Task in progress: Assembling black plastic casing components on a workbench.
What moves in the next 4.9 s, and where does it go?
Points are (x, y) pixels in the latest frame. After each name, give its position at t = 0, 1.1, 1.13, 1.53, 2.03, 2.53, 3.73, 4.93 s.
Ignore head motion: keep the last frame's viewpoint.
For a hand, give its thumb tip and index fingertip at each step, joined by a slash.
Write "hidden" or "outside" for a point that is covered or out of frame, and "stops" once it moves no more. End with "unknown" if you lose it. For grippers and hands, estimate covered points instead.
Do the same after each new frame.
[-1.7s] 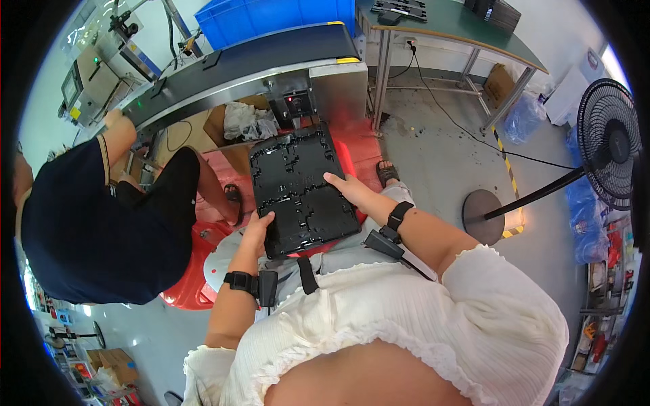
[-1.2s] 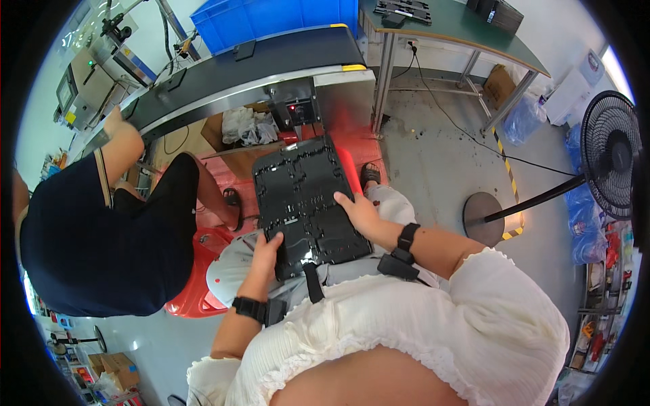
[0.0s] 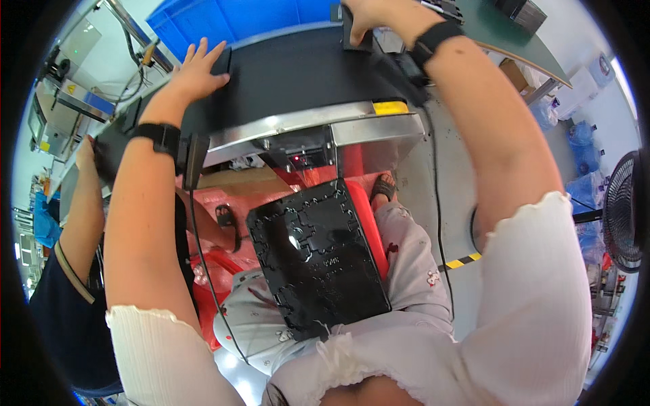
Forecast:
black molded plastic tray: hidden (92, 196) (92, 196) (92, 196) (92, 196) (92, 196) (92, 196) (328, 261)
flat black plastic casing piece: (354, 30) (329, 213) (329, 212) (331, 222) (331, 222) (331, 222) hidden hidden
flat black plastic casing piece: (220, 64) (291, 198) (290, 207) (280, 234) (284, 240) (284, 240) (284, 240) hidden
flat black plastic casing piece: (132, 115) (132, 115) (132, 115) (132, 115) (307, 40) (352, 99) (354, 281) hidden
flat black plastic casing piece: hidden (128, 135) (128, 135) (128, 135) (128, 135) (220, 70) (309, 307) hidden
left hand: (222, 71)/(216, 45) (303, 195)/(287, 148) (304, 225)/(286, 179) (295, 252)/(281, 224) (228, 217)/(224, 179) (221, 67)/(220, 45) (318, 318)/(307, 290) (265, 275)/(246, 262)
right hand: (354, 32)/(347, 14) (328, 264)/(324, 233) (328, 262)/(323, 232) (335, 260)/(326, 241) (301, 40)/(293, 9) (371, 102)/(356, 81) (314, 262)/(301, 242) (318, 315)/(299, 294)

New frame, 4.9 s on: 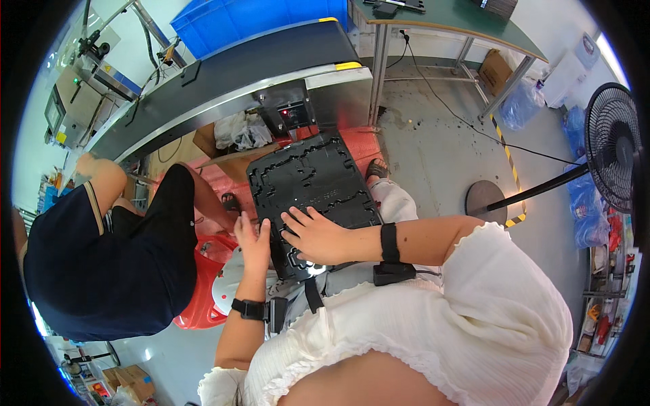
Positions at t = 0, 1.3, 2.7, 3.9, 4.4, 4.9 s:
flat black plastic casing piece: (190, 74) (190, 74) (308, 163) (313, 163) stops
flat black plastic casing piece: (132, 114) (132, 114) (234, 60) (275, 181) stops
flat black plastic casing piece: hidden (137, 105) hidden (295, 33) (301, 35) (324, 194)
flat black plastic casing piece: hidden hidden (161, 70) (161, 70) (182, 76) (210, 72)
left hand: (259, 220)/(243, 209) (267, 220)/(269, 219) (263, 67)/(238, 45) (261, 174)/(248, 147) (178, 79)/(174, 61) (211, 77)/(206, 57)
right hand: (304, 257)/(287, 234) (330, 181)/(344, 174) (320, 187)/(326, 170) (292, 31)/(278, 6) (330, 48)/(319, 34) (339, 219)/(323, 199)

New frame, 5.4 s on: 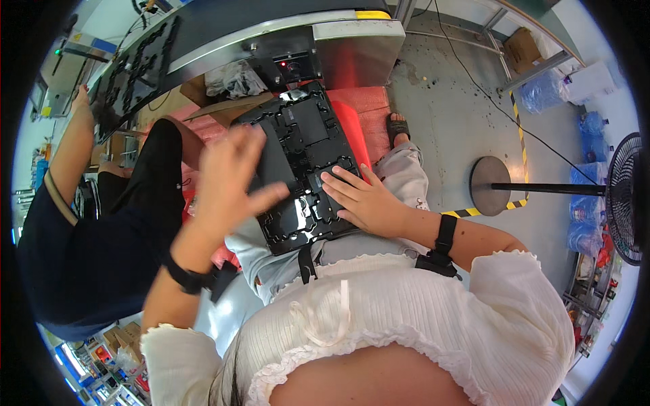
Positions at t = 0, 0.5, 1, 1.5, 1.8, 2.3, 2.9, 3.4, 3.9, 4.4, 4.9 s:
black molded plastic tray: (300, 167) (301, 171) (304, 170) (316, 176) (316, 175) (329, 230) hidden hidden hidden hidden hidden
black molded plastic tray: (135, 76) (135, 76) (135, 76) (135, 76) (279, 1) (285, 143) (311, 183) (314, 175) stops
flat black plastic casing piece: (340, 189) (340, 220) (340, 220) (340, 220) (340, 220) hidden hidden hidden hidden hidden hidden
flat black plastic casing piece: (269, 162) (286, 218) (292, 223) (292, 223) (292, 223) hidden hidden hidden hidden hidden hidden
flat black plastic casing piece: hidden hidden (129, 54) (129, 54) (129, 54) (129, 54) (129, 54) (129, 54) outside (337, 131) (332, 125)
flat black plastic casing piece: hidden hidden hidden (76, 101) (76, 101) (76, 101) (76, 101) (76, 101) outside (221, 19) (276, 142)
left hand: (270, 188)/(256, 136) (289, 216)/(276, 193) (282, 200)/(267, 182) (271, 190)/(248, 168) (227, 49)/(259, 64) (195, 113)/(209, 115) (260, 134)/(264, 137) (232, 130)/(228, 115) outside (249, 35)/outside (286, 158)/(285, 130)
right hand: (342, 216)/(328, 189) (337, 162)/(347, 134) (348, 158)/(357, 153) (359, 189)/(374, 182) (358, 189)/(372, 172) (357, 188)/(373, 171) (349, 159)/(371, 147) (397, 68)/(420, 85) outside (340, 144)/(344, 143) (332, 161)/(331, 137)

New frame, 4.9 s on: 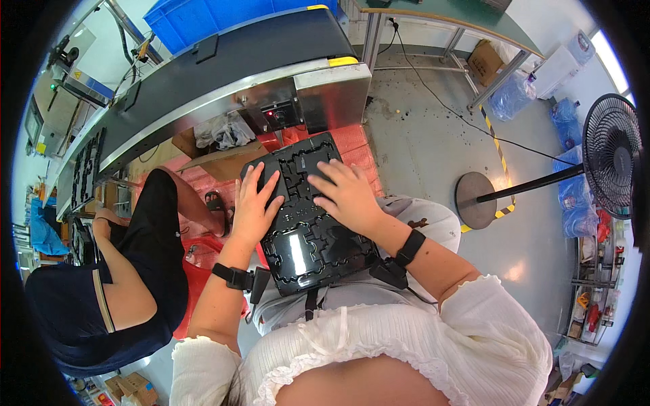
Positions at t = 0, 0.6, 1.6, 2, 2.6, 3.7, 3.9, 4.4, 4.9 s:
black molded plastic tray: (87, 170) (87, 170) (87, 170) (87, 170) (87, 170) (316, 219) (314, 213) (309, 220) (300, 211)
flat black plastic casing piece: (206, 49) (206, 49) (320, 101) (339, 229) (337, 222) hidden hidden hidden hidden
flat black plastic casing piece: (132, 95) (132, 95) (235, 56) (282, 175) (296, 248) hidden hidden hidden hidden
left hand: (279, 200)/(277, 173) (222, 166)/(221, 139) (238, 64)/(234, 37) (275, 201)/(273, 147) (271, 209)/(257, 185) (252, 213)/(260, 210) (252, 208)/(259, 205) (255, 214)/(263, 212) (190, 47)/(188, 34)
right hand: (322, 197)/(319, 176) (333, 142)/(312, 131) (346, 107)/(329, 79) (349, 246)/(336, 234) (348, 261)/(340, 245) (335, 175)/(344, 172) (332, 179)/(344, 161) (338, 202)/(351, 183) (297, 23)/(282, 0)

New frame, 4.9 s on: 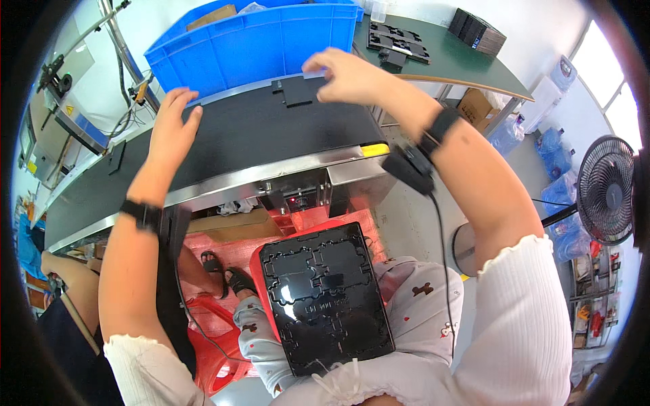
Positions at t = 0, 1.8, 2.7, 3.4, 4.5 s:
black molded plastic tray: (325, 298) (325, 298) (329, 287) (345, 288) (345, 288)
flat black plastic casing piece: (189, 116) (294, 266) stops
flat black plastic casing piece: (117, 157) (245, 108) (307, 333) (305, 334) (306, 342)
flat black plastic casing piece: hidden (112, 201) (112, 201) hidden (333, 271)
left hand: (199, 108)/(196, 91) (309, 291)/(299, 261) (267, 279)/(270, 266) (326, 341)/(288, 299) (254, 293)/(231, 268)
right hand: (324, 97)/(305, 64) (256, 109)/(243, 75) (307, 323)/(301, 305) (299, 208)/(295, 184) (345, 275)/(347, 260)

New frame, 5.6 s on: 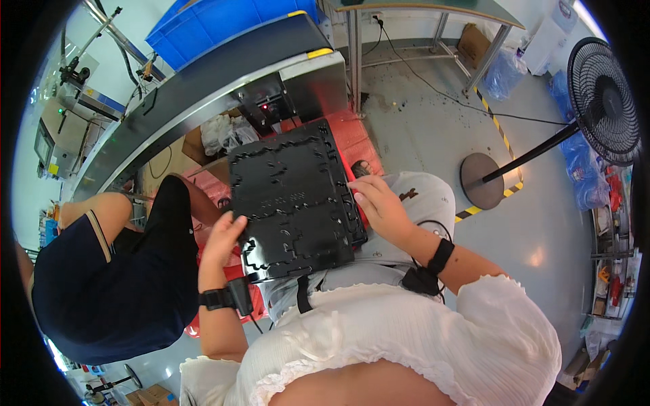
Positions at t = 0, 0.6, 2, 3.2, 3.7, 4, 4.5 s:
black molded plastic tray: (290, 201) (300, 192) (276, 174) (307, 187) (303, 197) stops
flat black plastic casing piece: (149, 101) (149, 101) (231, 21) hidden hidden hidden hidden
left hand: (246, 219)/(247, 214) (267, 210)/(265, 205) (275, 228)/(271, 220) (261, 224)/(256, 222) (250, 220)/(244, 225) (251, 222)/(244, 227) (258, 229)/(245, 228)
right hand: (353, 206)/(348, 191) (343, 192)/(354, 172) (271, 23)/outside (396, 101)/(395, 106) (464, 143)/(457, 145) (501, 157)/(497, 157) (463, 224)/(464, 219)

